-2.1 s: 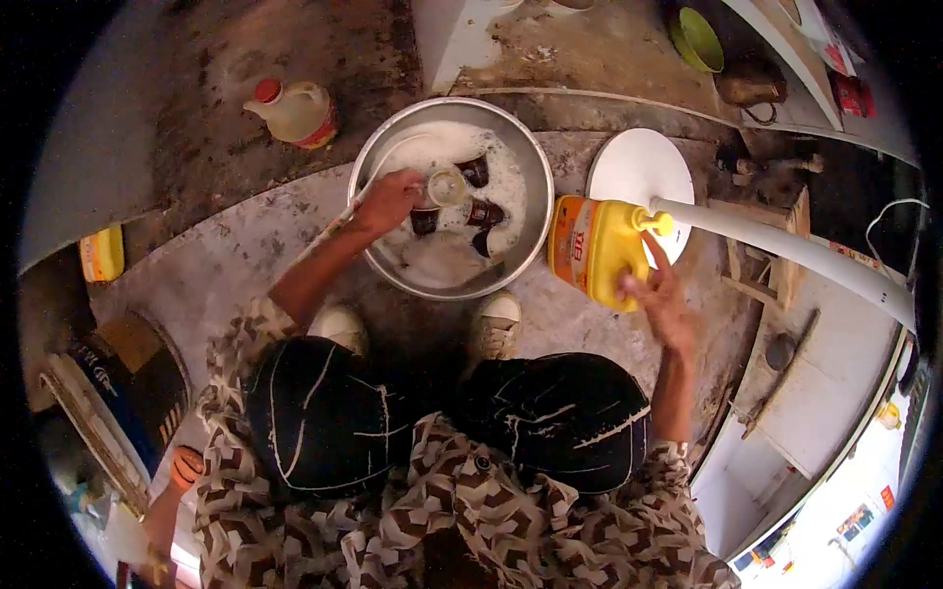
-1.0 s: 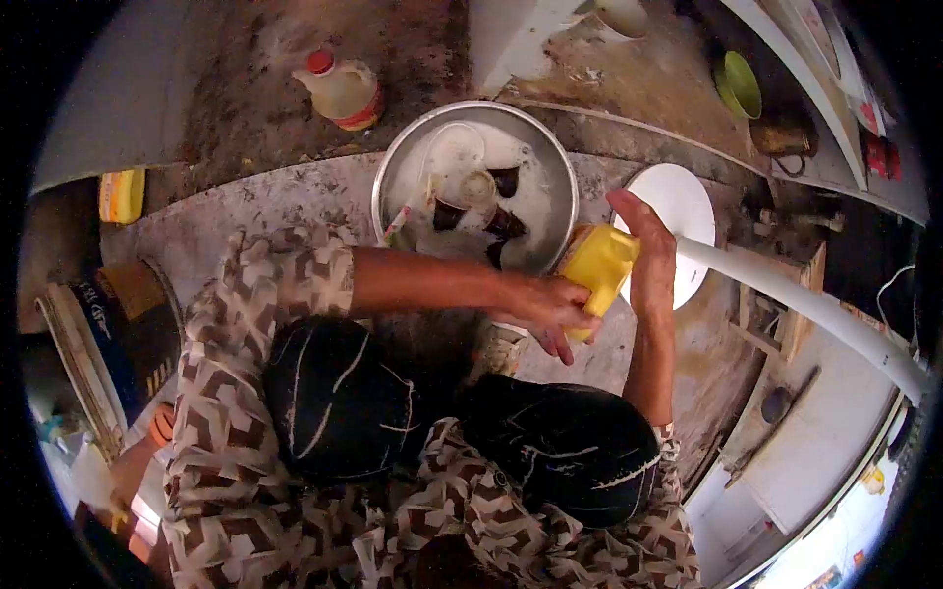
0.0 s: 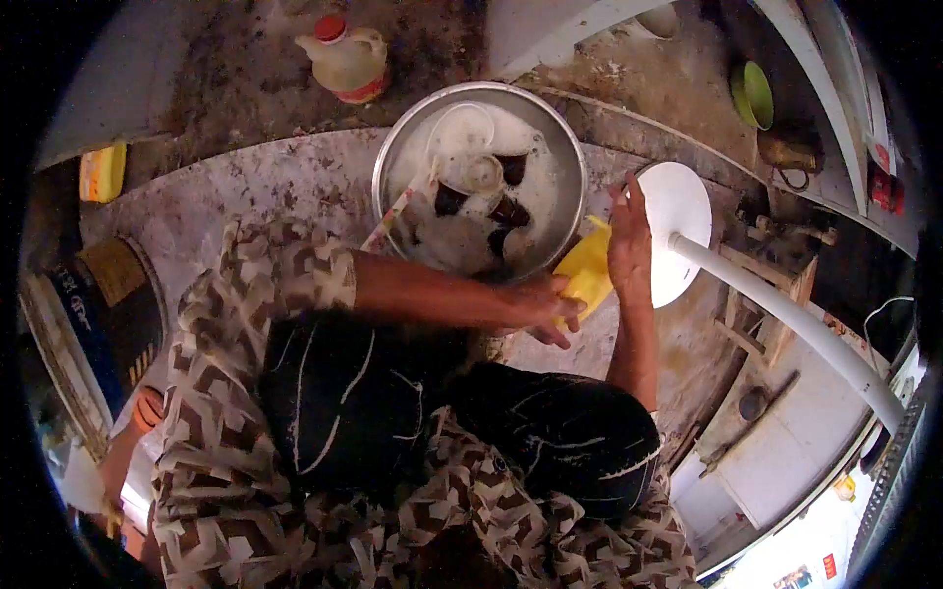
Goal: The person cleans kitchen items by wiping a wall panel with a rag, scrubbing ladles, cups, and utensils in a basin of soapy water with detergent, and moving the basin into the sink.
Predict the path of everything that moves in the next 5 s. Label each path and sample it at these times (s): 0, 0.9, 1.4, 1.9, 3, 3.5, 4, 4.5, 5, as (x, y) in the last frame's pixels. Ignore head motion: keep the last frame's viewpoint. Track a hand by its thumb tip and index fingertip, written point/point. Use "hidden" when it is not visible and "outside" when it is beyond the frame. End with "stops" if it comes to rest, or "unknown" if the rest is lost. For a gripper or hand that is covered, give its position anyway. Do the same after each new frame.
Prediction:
yellow detergent pump bottle: (585, 274) (580, 287) (580, 288) (590, 291) (253, 142) (198, 190) (204, 55) stops
metal basin with soapy dishes: (479, 184) (479, 184) (479, 184) (479, 184) (482, 190) (527, 215) (534, 217) (526, 214) (525, 215)
left hand: (584, 305)/(577, 311) (579, 312)/(573, 321) (576, 314)/(567, 321) (595, 333)/(588, 336) (151, 204)/(178, 194) (136, 256)/(139, 233) (143, 233)/(142, 211) (439, 208)/(449, 215) (429, 228)/(439, 215)
right hand: (622, 199)/(632, 179) (622, 216)/(632, 197) (625, 216)/(635, 195) (676, 267)/(685, 243) (528, 263)/(528, 249) (557, 304)/(558, 301) (555, 324)/(562, 303) (573, 314)/(585, 294) (581, 323)/(585, 317)

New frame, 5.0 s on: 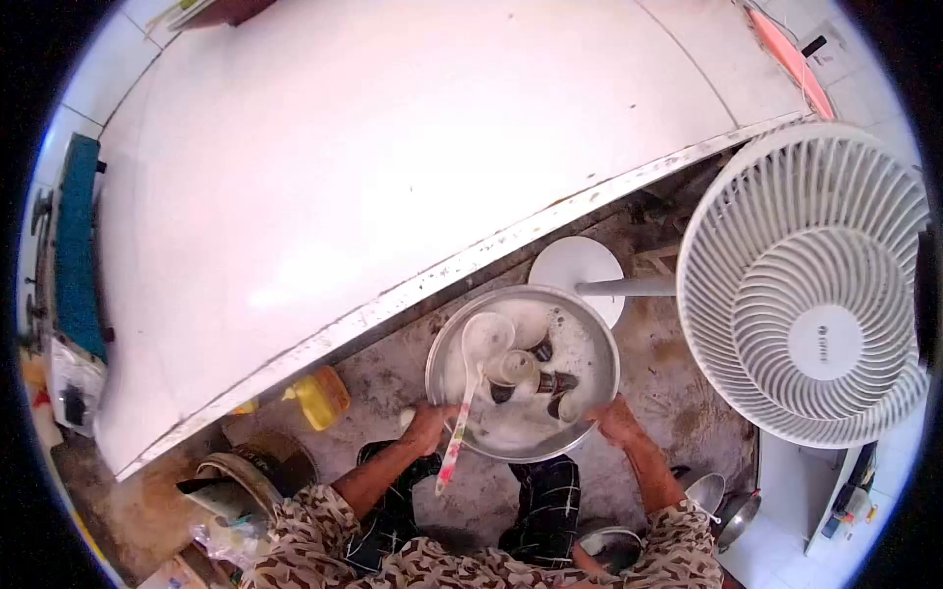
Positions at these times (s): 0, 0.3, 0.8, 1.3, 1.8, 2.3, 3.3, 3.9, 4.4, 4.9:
metal basin with soapy dishes: (522, 373) (526, 372) (543, 351) (534, 327) (494, 297) (532, 251) (579, 210) (543, 173) (566, 137) (643, 117)
pink plastic basin: (790, 62) (790, 62) (790, 62) (790, 62) (790, 62) (790, 62) (790, 62) (703, 153) (814, 227) (780, 211)
left hand: (461, 408)/(458, 395) (456, 416)/(454, 400) (455, 394)/(461, 376) (442, 346)/(449, 351) (409, 341)/(426, 338) (441, 321)/(449, 318) (427, 340)/(436, 329) (444, 305)/(447, 276) (481, 257)/(487, 244) (592, 166)/(591, 171)
right hand: (587, 413)/(586, 407) (598, 423)/(597, 412) (602, 417)/(602, 415) (591, 429)/(606, 424) (602, 437)/(600, 439) (636, 377)/(631, 374) (705, 287)/(698, 271) (784, 235)/(775, 230) (840, 314)/(834, 310) (795, 287)/(788, 284)

